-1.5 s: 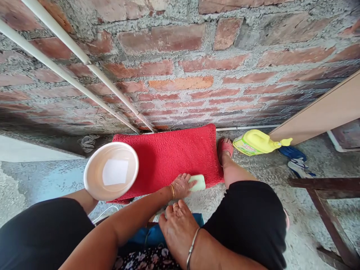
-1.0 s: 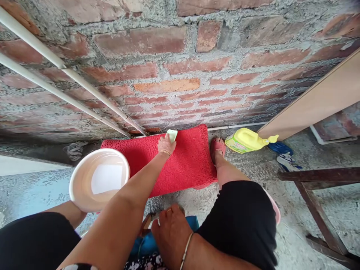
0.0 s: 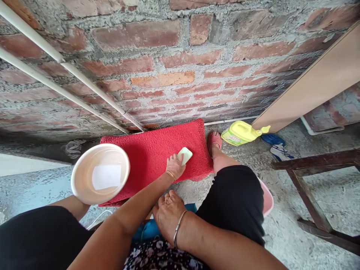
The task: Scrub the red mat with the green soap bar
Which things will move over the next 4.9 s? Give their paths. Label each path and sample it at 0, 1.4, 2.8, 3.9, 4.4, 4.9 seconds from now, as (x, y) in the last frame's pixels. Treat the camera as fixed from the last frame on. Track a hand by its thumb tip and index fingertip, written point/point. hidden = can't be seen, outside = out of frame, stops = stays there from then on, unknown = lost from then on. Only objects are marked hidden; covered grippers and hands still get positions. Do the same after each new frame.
green soap bar: (184, 156) (163, 134) (150, 149) (159, 145) (159, 167) (158, 175)
left hand: (185, 165)/(182, 155) (166, 140)/(161, 134) (155, 156)/(148, 149) (165, 150)/(157, 144) (160, 176)/(157, 166) (159, 186)/(157, 174)
right hand: (161, 228)/(160, 214) (160, 218)/(157, 213) (158, 224)/(159, 218) (158, 224)/(159, 217) (157, 231)/(158, 226) (156, 228)/(159, 224)

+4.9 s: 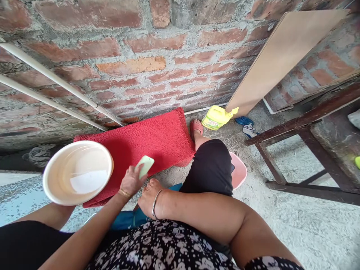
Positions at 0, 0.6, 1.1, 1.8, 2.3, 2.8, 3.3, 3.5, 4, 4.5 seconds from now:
green soap bar: (144, 166) (136, 179) (144, 186) (132, 166) (157, 176) (161, 175) (151, 149) (161, 171) (161, 154) (126, 138)
left hand: (146, 175)/(143, 165) (137, 189)/(136, 181) (146, 194)/(145, 186) (132, 174)/(132, 164) (156, 182)/(156, 172) (160, 181)/(159, 171) (157, 155)/(152, 152) (163, 178)/(160, 171) (164, 161)/(160, 156) (135, 142)/(128, 140)
right hand: (146, 207)/(148, 204) (147, 214)/(147, 207) (146, 212)/(146, 207) (149, 218)/(147, 208) (148, 214)/(147, 207) (150, 218)/(148, 208) (147, 217)/(147, 209) (146, 218)/(148, 209) (147, 216)/(148, 207) (147, 213)/(145, 204)

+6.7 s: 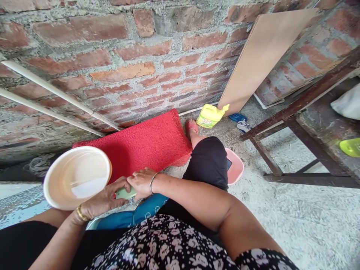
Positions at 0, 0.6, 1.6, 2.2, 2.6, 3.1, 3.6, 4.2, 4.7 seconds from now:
green soap bar: (126, 193) (150, 160) (182, 142) (187, 145) (186, 140) (170, 143) (173, 142) (158, 144) (156, 142)
left hand: (126, 200)/(128, 194) (130, 186)/(127, 174) stops
right hand: (133, 202)/(131, 184) (151, 168)/(150, 162) (184, 144)/(182, 141) (185, 147)/(183, 146) (185, 142)/(184, 141) (173, 144)/(170, 142) (175, 142)/(173, 141) (164, 145)/(159, 143) (162, 144)/(157, 140)

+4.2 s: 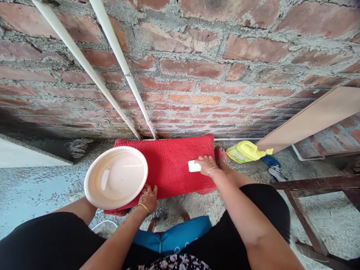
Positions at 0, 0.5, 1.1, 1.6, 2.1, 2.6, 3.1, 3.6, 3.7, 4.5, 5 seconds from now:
green soap bar: (195, 166) (194, 163) (179, 165) (188, 161) (205, 160) (190, 170) (177, 172) (172, 171) (172, 170) (183, 164) (164, 165)
left hand: (155, 202)/(155, 186) (155, 202)/(155, 186) (155, 201)/(155, 186) (155, 202)/(155, 186) (156, 201)/(155, 186) (156, 199)/(155, 185) (154, 199)/(153, 188) (153, 201)/(151, 192) (152, 202)/(150, 193) (160, 197)/(155, 180) (166, 196)/(158, 176)
right hand: (201, 169)/(195, 165) (201, 167)/(195, 161) (185, 171)/(183, 161) (188, 169)/(191, 160) (200, 165)/(206, 158) (187, 179)/(190, 170) (179, 179)/(180, 171) (173, 180)/(175, 170) (172, 180)/(175, 170) (188, 171)/(184, 163) (170, 167)/(164, 162)

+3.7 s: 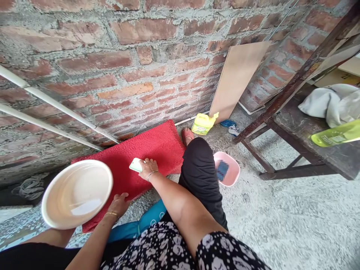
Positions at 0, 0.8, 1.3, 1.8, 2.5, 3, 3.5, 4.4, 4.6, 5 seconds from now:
green soap bar: (137, 165) (147, 156) (129, 164) (151, 144) (163, 138) (173, 137) (124, 156) (128, 148) (157, 133) (128, 146)
left hand: (129, 200)/(127, 195) (135, 193)/(125, 181) (141, 189)/(129, 177) stops
right hand: (139, 173)/(140, 163) (152, 160)/(148, 155) (135, 163)/(128, 161) (156, 145)/(151, 141) (167, 139)/(164, 135) (175, 138)/(171, 136) (132, 156)/(125, 152) (135, 149)/(128, 145) (162, 135)/(157, 131) (134, 147)/(129, 143)

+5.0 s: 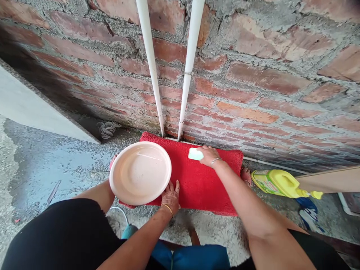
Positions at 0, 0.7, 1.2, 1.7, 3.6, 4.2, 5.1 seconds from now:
green soap bar: (196, 154) (230, 161) (206, 163) (222, 168) (232, 196) (239, 190) (228, 208)
right hand: (202, 160)/(197, 151) (234, 168)/(231, 158) (212, 169)/(206, 159) (229, 175)/(224, 163) (230, 199)/(229, 188) (250, 197)/(243, 184) (242, 209)/(235, 199)

